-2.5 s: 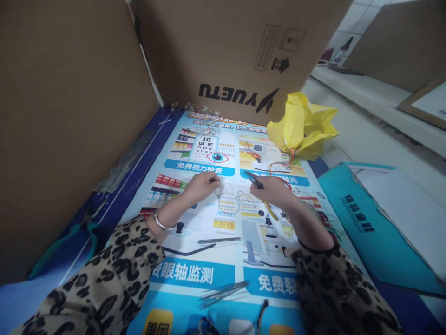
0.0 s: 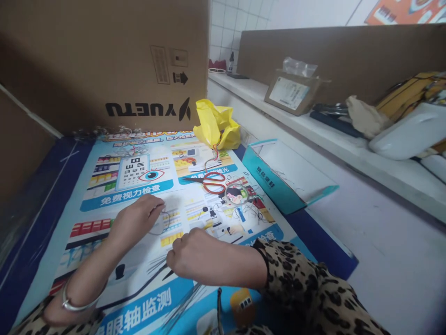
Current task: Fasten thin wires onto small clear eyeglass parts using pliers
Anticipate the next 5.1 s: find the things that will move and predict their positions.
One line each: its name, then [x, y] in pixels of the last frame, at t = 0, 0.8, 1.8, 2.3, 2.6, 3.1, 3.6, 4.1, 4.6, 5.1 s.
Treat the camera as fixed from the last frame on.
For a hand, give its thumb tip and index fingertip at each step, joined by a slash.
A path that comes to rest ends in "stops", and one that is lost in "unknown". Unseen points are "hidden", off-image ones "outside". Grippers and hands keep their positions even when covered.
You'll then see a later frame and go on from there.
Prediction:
yellow-handled pliers: hidden [181, 236] [196, 217] [187, 226] [189, 218] [180, 207] [179, 203] stops
thin wire ring frame: [160, 221] hidden [175, 222] [167, 234] [169, 227] [161, 216] [159, 219] stops
left hand: [162, 206]/[163, 206] [189, 220]/[187, 225] [167, 229]/[171, 236] [158, 250]/[164, 254] [162, 241]/[163, 244] [154, 213]/[156, 216] [152, 206]/[159, 207] [157, 201]/[156, 203] [158, 199]/[157, 201] [158, 202]/[162, 201]
right hand: [187, 260]/[183, 264] [192, 258]/[193, 266] [190, 228]/[194, 224] [180, 242]/[186, 236] [181, 231]/[187, 229] [173, 210]/[178, 211] [170, 206]/[172, 204] [166, 203]/[169, 199] stops

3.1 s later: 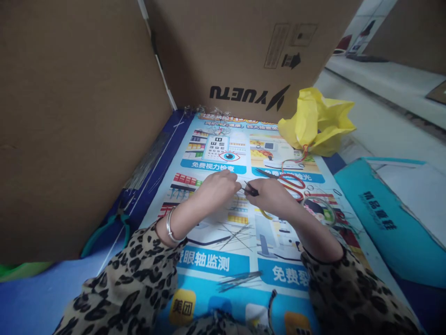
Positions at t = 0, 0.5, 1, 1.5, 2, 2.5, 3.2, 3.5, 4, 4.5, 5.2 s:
yellow-handled pliers: [256, 195] [256, 191] [258, 189] [258, 188] [257, 190] [262, 181] [249, 192] [250, 189] [248, 189] [248, 188] [251, 195]
left hand: [233, 190]/[232, 193] [231, 183]/[235, 186] [238, 180]/[236, 182] [239, 179]/[237, 180] [237, 182]/[241, 182] [228, 164]/[225, 169] [228, 169]/[226, 171] [229, 172]/[227, 173] [234, 174]/[230, 176] [233, 175]/[230, 176] [241, 173]/[236, 177]
right hand: [249, 194]/[253, 198] [247, 190]/[247, 189] [246, 186]/[248, 184] [247, 183]/[250, 181] [245, 185]/[248, 183] [249, 175]/[248, 177] [242, 191]/[245, 191] [250, 186]/[254, 189] [250, 186]/[253, 189] [251, 185]/[254, 188] [239, 197]/[251, 207]

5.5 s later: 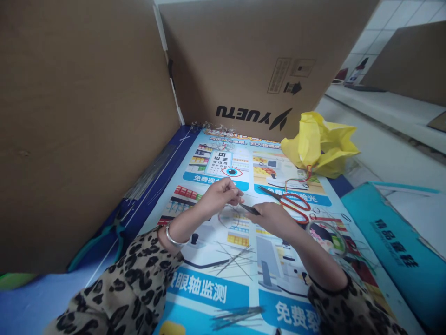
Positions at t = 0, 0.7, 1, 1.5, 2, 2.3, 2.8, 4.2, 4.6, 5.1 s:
yellow-handled pliers: [254, 212] [245, 207] [243, 209] [243, 212] [244, 213] [244, 213] [244, 213] [252, 214] [264, 200] [261, 202]
left hand: [241, 189]/[234, 192] [240, 193]/[238, 195] [244, 196]/[241, 197] [244, 197]/[240, 197] [243, 197]/[240, 196] [244, 197]/[241, 197] [245, 198]/[241, 198] [246, 200]/[243, 203] [240, 196]/[237, 199] [234, 196]/[235, 191]
right hand: [244, 213]/[256, 222] [251, 203]/[253, 207] [248, 204]/[250, 207] [247, 204]/[251, 212] [249, 204]/[251, 211] [248, 205]/[251, 211] [248, 205]/[250, 211] [242, 217]/[251, 218] [252, 198]/[255, 204] [249, 200]/[251, 204]

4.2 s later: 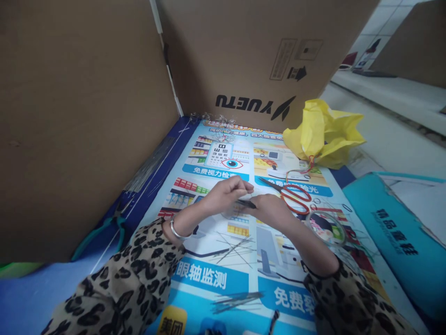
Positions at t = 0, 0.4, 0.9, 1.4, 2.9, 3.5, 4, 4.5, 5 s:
yellow-handled pliers: [252, 206] [265, 191] [261, 193] [258, 196] [263, 194] [261, 196] stops
thin wire ring frame: [235, 207] [233, 205] [234, 204] [235, 198] [243, 198] stops
left hand: [246, 191]/[243, 194] [239, 188]/[237, 190] [234, 187]/[235, 182] [230, 192]/[229, 194] [243, 189]/[235, 192] [242, 195]/[237, 193] [241, 192]/[235, 191] stops
right hand: [242, 209]/[251, 209] [252, 189]/[255, 195] [249, 191]/[251, 195] [247, 193]/[252, 200] [254, 190]/[254, 196] [254, 193]/[253, 194] stops

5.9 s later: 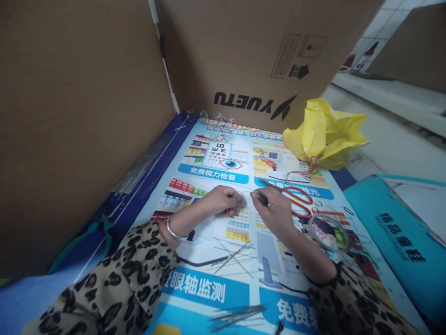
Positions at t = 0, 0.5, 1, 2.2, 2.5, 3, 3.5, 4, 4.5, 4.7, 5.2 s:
yellow-handled pliers: [263, 200] [265, 199] [272, 191] [260, 198] [257, 198] [254, 200] stops
left hand: [243, 202]/[241, 205] [244, 204]/[240, 206] [242, 194]/[240, 196] [240, 196]/[238, 199] [241, 198]/[238, 201] [239, 200]/[236, 203] [239, 200]/[236, 203] [238, 200]/[236, 204] [241, 199]/[238, 201] [240, 201]/[238, 204] [240, 203]/[237, 206]
right hand: [254, 195]/[255, 200] [254, 194]/[254, 199] [261, 183]/[254, 190] [261, 192]/[264, 194] [262, 194]/[262, 196] [261, 195]/[261, 200] [261, 197]/[261, 202] [259, 200]/[261, 206] [254, 199]/[262, 204] [257, 201]/[261, 205] [259, 197]/[263, 203]

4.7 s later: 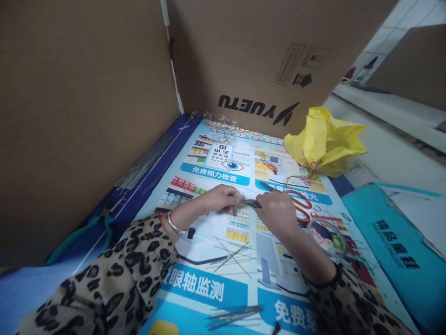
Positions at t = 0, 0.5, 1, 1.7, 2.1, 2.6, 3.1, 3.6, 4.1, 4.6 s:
yellow-handled pliers: [256, 205] [256, 205] [254, 205] [254, 205] [255, 204] [261, 203] [255, 206] [260, 204] [257, 207] [265, 200]
left hand: [241, 202]/[239, 204] [241, 204]/[238, 206] [239, 207]/[238, 209] [240, 207]/[238, 209] [239, 206]/[239, 209] [233, 186]/[231, 187] stops
right hand: [258, 203]/[261, 207] [260, 198]/[264, 204] [261, 199]/[261, 204] [259, 201]/[260, 206] [259, 202]/[260, 206] [246, 200]/[256, 206] [242, 205]/[253, 209] [247, 204]/[257, 206] [246, 205]/[255, 209] [250, 200]/[259, 204]

